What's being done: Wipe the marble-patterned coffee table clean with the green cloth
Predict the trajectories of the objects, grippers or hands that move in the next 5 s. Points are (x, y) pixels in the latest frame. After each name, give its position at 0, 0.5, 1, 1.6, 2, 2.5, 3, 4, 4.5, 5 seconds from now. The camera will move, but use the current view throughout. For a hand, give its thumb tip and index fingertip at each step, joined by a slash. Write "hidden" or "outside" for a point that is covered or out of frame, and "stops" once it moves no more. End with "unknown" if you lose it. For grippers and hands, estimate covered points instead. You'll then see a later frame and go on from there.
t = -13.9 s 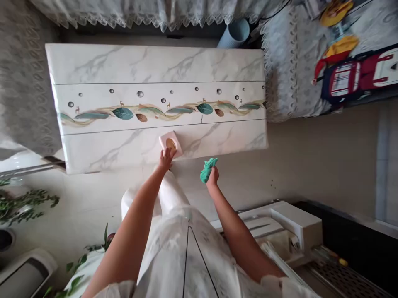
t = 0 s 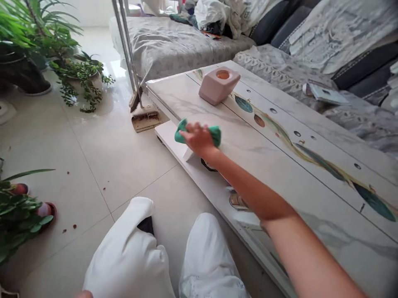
green cloth: (199, 134) (156, 97) (193, 119) (149, 125) (159, 111) (158, 119) (160, 121) (164, 129) (164, 124) (160, 122)
right hand: (188, 134)/(184, 134) (141, 90)/(144, 102) (175, 126)/(178, 133) (190, 132)/(192, 119) (195, 134)/(195, 124) (194, 133)/(193, 122) (194, 131)/(195, 124) stops

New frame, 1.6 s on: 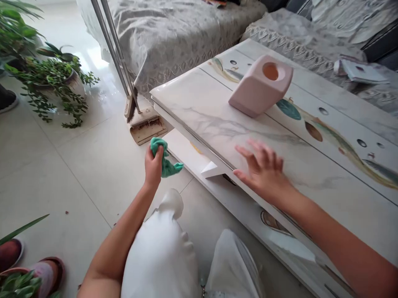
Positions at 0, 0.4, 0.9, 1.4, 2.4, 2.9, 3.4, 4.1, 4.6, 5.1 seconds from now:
green cloth: (165, 159) (173, 133) (173, 143) (175, 144) (180, 154) (183, 152) (180, 155) (199, 160) (219, 162) (323, 260)
left hand: (164, 145)/(161, 147) (170, 125)/(168, 130) (171, 115)/(164, 128) (167, 114)/(163, 129) (171, 136)/(171, 146) (188, 136)/(185, 146) (195, 138)/(191, 149) (202, 148)/(201, 154) (218, 159)/(223, 163) (329, 265)/(329, 256)
right hand: (230, 169)/(229, 149) (236, 170)/(231, 153) (235, 170)/(230, 152) (237, 170)/(234, 155) (237, 170)/(234, 155) (237, 170)/(234, 155) (237, 170)/(235, 155) (243, 167)/(241, 161) (298, 251)/(266, 227) (328, 282)/(316, 265)

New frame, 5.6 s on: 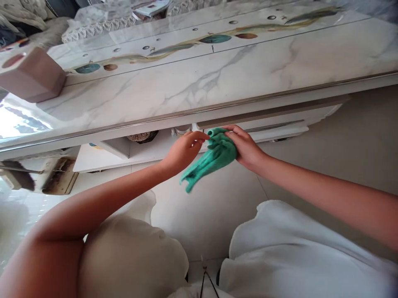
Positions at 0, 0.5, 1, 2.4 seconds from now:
green cloth: (213, 156) (227, 131) (231, 132) (151, 159)
left hand: (197, 141)/(205, 137) (205, 172)/(214, 172) (203, 188)/(221, 197) (201, 202)/(205, 205)
right hand: (223, 131)/(223, 129) (237, 116)/(235, 118) (220, 113)/(223, 112) (114, 130)/(116, 133)

